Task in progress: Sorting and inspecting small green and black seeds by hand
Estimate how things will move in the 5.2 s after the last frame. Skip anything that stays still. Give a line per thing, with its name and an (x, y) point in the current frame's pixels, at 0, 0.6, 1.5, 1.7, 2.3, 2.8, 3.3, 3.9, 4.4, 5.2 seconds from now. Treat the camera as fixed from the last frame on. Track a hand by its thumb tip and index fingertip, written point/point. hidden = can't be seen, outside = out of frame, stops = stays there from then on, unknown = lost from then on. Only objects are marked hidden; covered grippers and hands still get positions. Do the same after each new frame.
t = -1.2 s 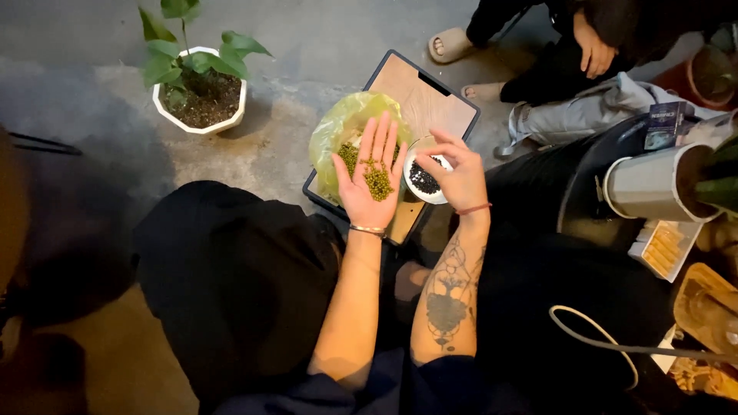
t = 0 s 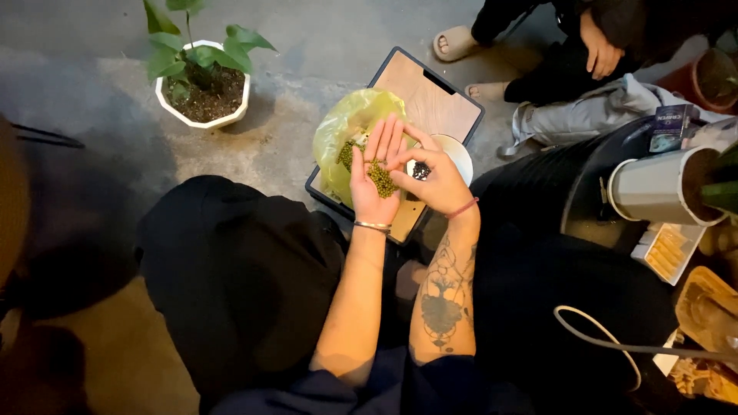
handful of green mung beans: (382, 180) (376, 176) (375, 179) (374, 176) (357, 169) (363, 170) (362, 170) (366, 173) stops
left hand: (354, 145)/(382, 120) (352, 146)/(380, 121) (348, 147)/(373, 120) (349, 145)/(370, 119) (328, 140)/(343, 107) (337, 141)/(353, 108) (342, 144)/(356, 110) (345, 147)/(356, 112) (349, 147)/(360, 112) (354, 148)/(368, 112)
right hand: (389, 178)/(389, 163) (379, 196)/(378, 176) (381, 176)/(378, 166) (387, 169)/(383, 162) (413, 147)/(403, 141) (378, 173)/(380, 163) (368, 182)/(368, 171) (449, 149)/(452, 144) (445, 147)/(446, 142) (375, 178)/(374, 165)

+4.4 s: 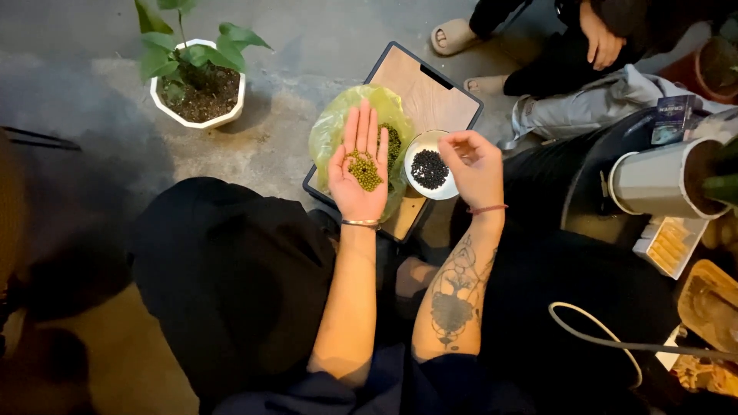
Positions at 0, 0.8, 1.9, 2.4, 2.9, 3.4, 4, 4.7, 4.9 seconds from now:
handful of green mung beans: (364, 172) (365, 171) (368, 172) (365, 171) (348, 166) (361, 169) (355, 168) (348, 169) (349, 166)
left hand: (343, 145)/(354, 110) (348, 147)/(362, 110) (348, 146)/(364, 111) (345, 147)/(356, 111) (325, 143)/(332, 102) (340, 143)/(349, 104) (332, 147)/(338, 106) (324, 151)/(330, 113) (327, 149)/(332, 111)
right hand: (441, 144)/(443, 138) (370, 176)/(369, 163) (461, 211)/(458, 207) (407, 204)/(422, 204) (467, 205)/(468, 206) (431, 146)/(435, 140) (363, 167)/(379, 158) (369, 135)/(356, 128) (348, 162)/(356, 137)

